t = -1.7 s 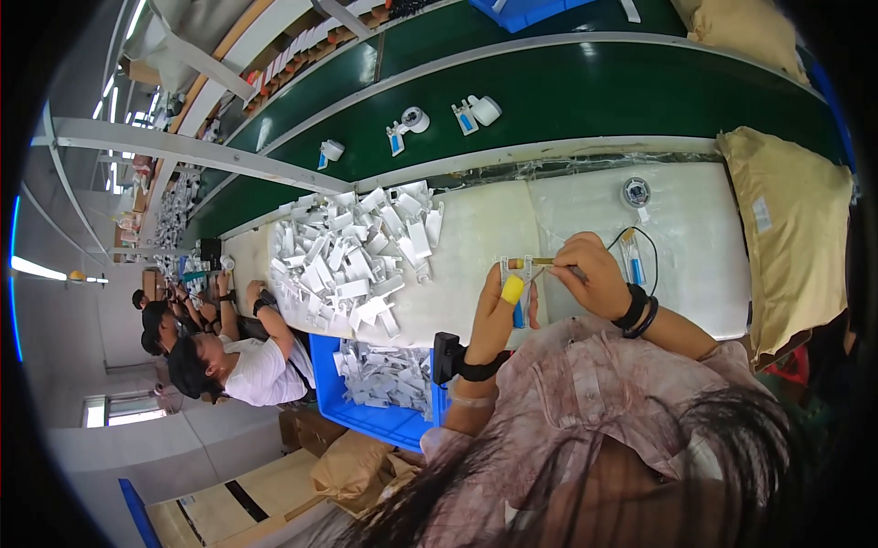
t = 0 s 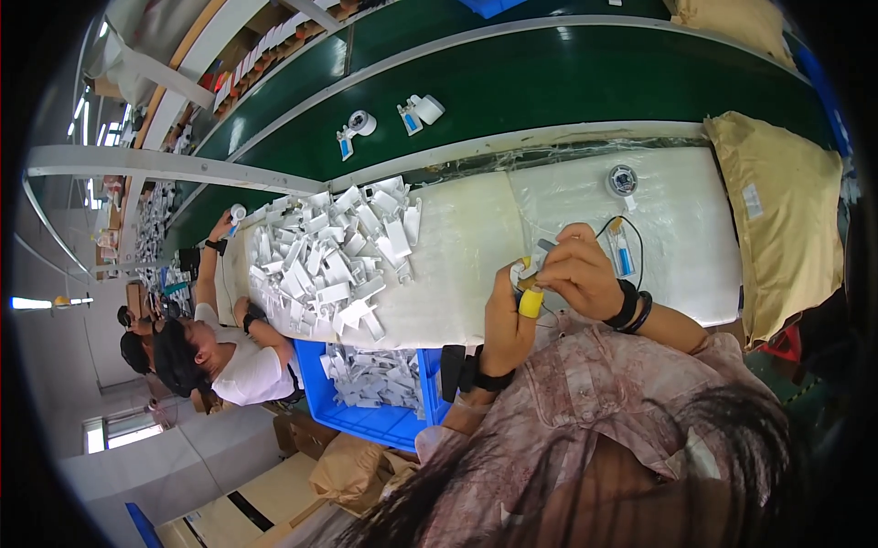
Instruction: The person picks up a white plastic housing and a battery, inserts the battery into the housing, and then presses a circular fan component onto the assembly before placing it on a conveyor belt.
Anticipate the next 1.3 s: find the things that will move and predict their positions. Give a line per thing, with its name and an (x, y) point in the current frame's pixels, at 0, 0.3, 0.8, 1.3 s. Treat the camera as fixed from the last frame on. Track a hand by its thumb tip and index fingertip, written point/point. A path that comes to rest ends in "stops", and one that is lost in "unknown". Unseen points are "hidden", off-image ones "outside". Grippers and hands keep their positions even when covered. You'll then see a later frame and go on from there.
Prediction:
round white fan component: (545, 256) (546, 259) (552, 262) (576, 247)
left hand: (531, 286)/(526, 264) (531, 286)/(529, 268) (519, 281)/(525, 266) (506, 276)/(520, 264)
right hand: (544, 284)/(543, 278) (546, 285)/(543, 280) (546, 295)/(542, 239) (575, 275)/(555, 223)

